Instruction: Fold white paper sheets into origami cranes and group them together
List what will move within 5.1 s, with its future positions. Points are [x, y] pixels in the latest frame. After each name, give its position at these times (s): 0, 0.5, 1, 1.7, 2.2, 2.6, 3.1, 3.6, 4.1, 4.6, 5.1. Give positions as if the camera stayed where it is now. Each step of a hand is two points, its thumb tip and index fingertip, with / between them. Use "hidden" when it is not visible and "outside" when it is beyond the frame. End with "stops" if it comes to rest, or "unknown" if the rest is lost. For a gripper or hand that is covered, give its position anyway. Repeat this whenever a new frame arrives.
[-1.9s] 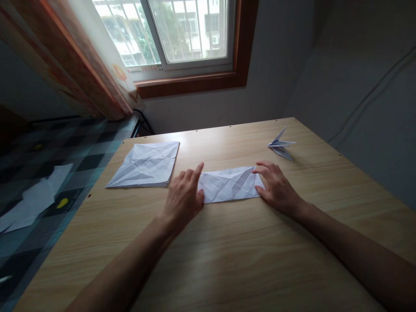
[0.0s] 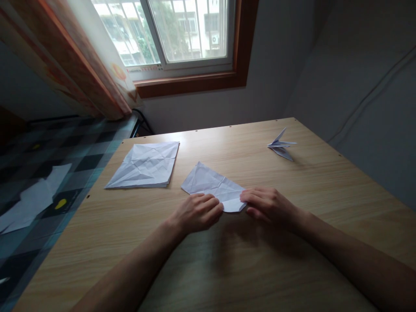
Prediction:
white paper sheet being folded: [216, 187] [214, 184] [212, 184] [217, 175] [226, 187] [228, 203] [228, 200] [226, 194] [226, 192] [229, 195] [229, 193]
left hand: [222, 212]/[221, 211] [216, 198]/[225, 189] [223, 205]/[228, 192] [213, 188]/[214, 192] [218, 185]/[209, 174] [211, 192]/[219, 181] [220, 215]/[216, 179] [222, 207]/[217, 179] [219, 209]/[233, 193] [230, 217]/[234, 191] [226, 207]/[230, 200]
right hand: [246, 209]/[242, 206] [246, 192]/[236, 186] [247, 200]/[235, 198] [250, 206]/[249, 193] [249, 201]/[234, 198] [247, 212]/[234, 206] [248, 213]/[251, 214] [243, 196]/[237, 185] [244, 206]/[231, 202] [266, 226]/[245, 211] [263, 214]/[261, 219]

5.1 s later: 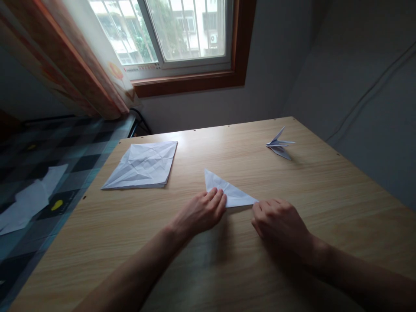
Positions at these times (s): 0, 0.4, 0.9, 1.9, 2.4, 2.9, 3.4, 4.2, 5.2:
white paper sheet being folded: [227, 193] [219, 168] [221, 177] [219, 180] [219, 177] [225, 179] [230, 180] [223, 191] [222, 192]
left hand: [224, 207]/[228, 200] [209, 183]/[209, 181] [212, 183]/[203, 180] unknown
right hand: [260, 213]/[259, 219] [250, 197]/[254, 175] [221, 180]/[220, 178] [221, 187]/[219, 174] [223, 184]/[218, 173] [225, 184]/[226, 168] [227, 178]/[233, 172] [240, 187]/[225, 183] [216, 209]/[215, 176]

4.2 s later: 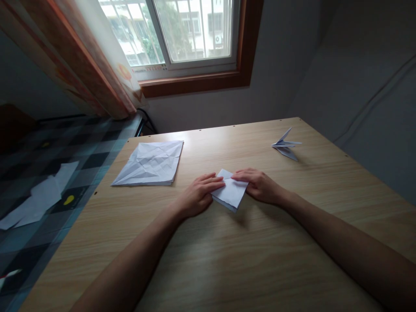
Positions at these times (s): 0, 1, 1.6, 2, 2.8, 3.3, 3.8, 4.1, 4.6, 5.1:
white paper sheet being folded: [229, 190] [228, 191] [230, 191] [230, 188] [224, 182] [225, 183] [225, 184] [227, 183] [227, 182] [231, 186]
left hand: [211, 195]/[227, 185] [224, 203]/[226, 192] [206, 194]/[222, 190] [207, 196]/[219, 192] [219, 198]/[216, 199] [217, 185]/[212, 190] [217, 185]/[211, 188] [216, 189]/[221, 187] [221, 200]/[223, 189] [224, 198]/[220, 181]
right hand: [247, 186]/[231, 182] [222, 207]/[221, 175] [236, 198]/[235, 172] [243, 186]/[240, 167] [234, 197]/[236, 196] [235, 185]/[238, 188] [235, 184]/[238, 186] [239, 187]/[235, 187] [244, 197]/[239, 197] [231, 223]/[228, 226]

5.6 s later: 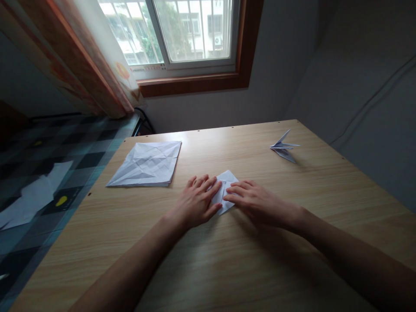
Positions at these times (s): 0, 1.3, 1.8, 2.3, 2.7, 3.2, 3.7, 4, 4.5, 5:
left hand: [220, 204]/[222, 185] [226, 210]/[224, 185] [226, 214]/[223, 185] [227, 215]/[222, 178] [225, 217]/[218, 177] [222, 208]/[210, 200] [220, 198]/[212, 198] [220, 199]/[213, 197] [212, 193]/[212, 196] [217, 190]/[215, 194]
right hand: [238, 204]/[224, 201] [235, 201]/[227, 195] [245, 193]/[236, 183] [242, 197]/[228, 176] [232, 210]/[238, 202] [234, 213]/[239, 194] [240, 202]/[235, 188] [244, 198]/[236, 190] [244, 191]/[242, 193] [222, 208]/[220, 194]

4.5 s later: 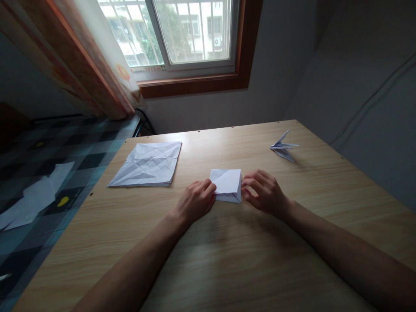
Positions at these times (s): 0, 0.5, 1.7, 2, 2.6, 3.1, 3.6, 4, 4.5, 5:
left hand: [212, 193]/[212, 196] [217, 190]/[215, 194] [215, 198]/[216, 197] [211, 197]/[214, 194] [220, 190]/[220, 188] [219, 188]/[214, 160] [216, 181]/[216, 173] [211, 175]/[211, 175] [213, 176]/[209, 182] [217, 186]/[214, 184]
right hand: [244, 191]/[242, 192] [223, 207]/[220, 194] [228, 199]/[226, 198] [233, 197]/[233, 200] [235, 197]/[236, 198] [234, 199]/[230, 202] [233, 200]/[229, 203] [231, 203]/[227, 206] [230, 203]/[227, 206] [228, 205]/[222, 194]

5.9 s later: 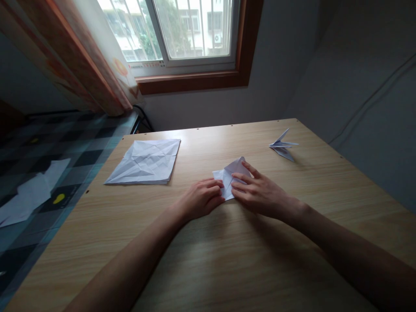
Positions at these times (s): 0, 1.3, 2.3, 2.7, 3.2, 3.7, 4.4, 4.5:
white paper sheet being folded: [231, 179] [235, 182] [233, 182] [232, 182] [234, 183] [233, 182] [228, 187] [229, 187]
left hand: [224, 198]/[220, 203] [226, 201]/[231, 201] [232, 211]/[235, 205] [230, 209]/[237, 205] [229, 210]/[236, 205] [230, 211]/[238, 201] [225, 201]/[220, 196] [226, 201]/[225, 186]
right hand: [240, 193]/[235, 196] [252, 181]/[248, 185] [239, 175]/[239, 167] [231, 188]/[224, 174] [228, 174]/[226, 157] [237, 167]/[238, 151] [240, 195]/[230, 183] [240, 193]/[230, 183]

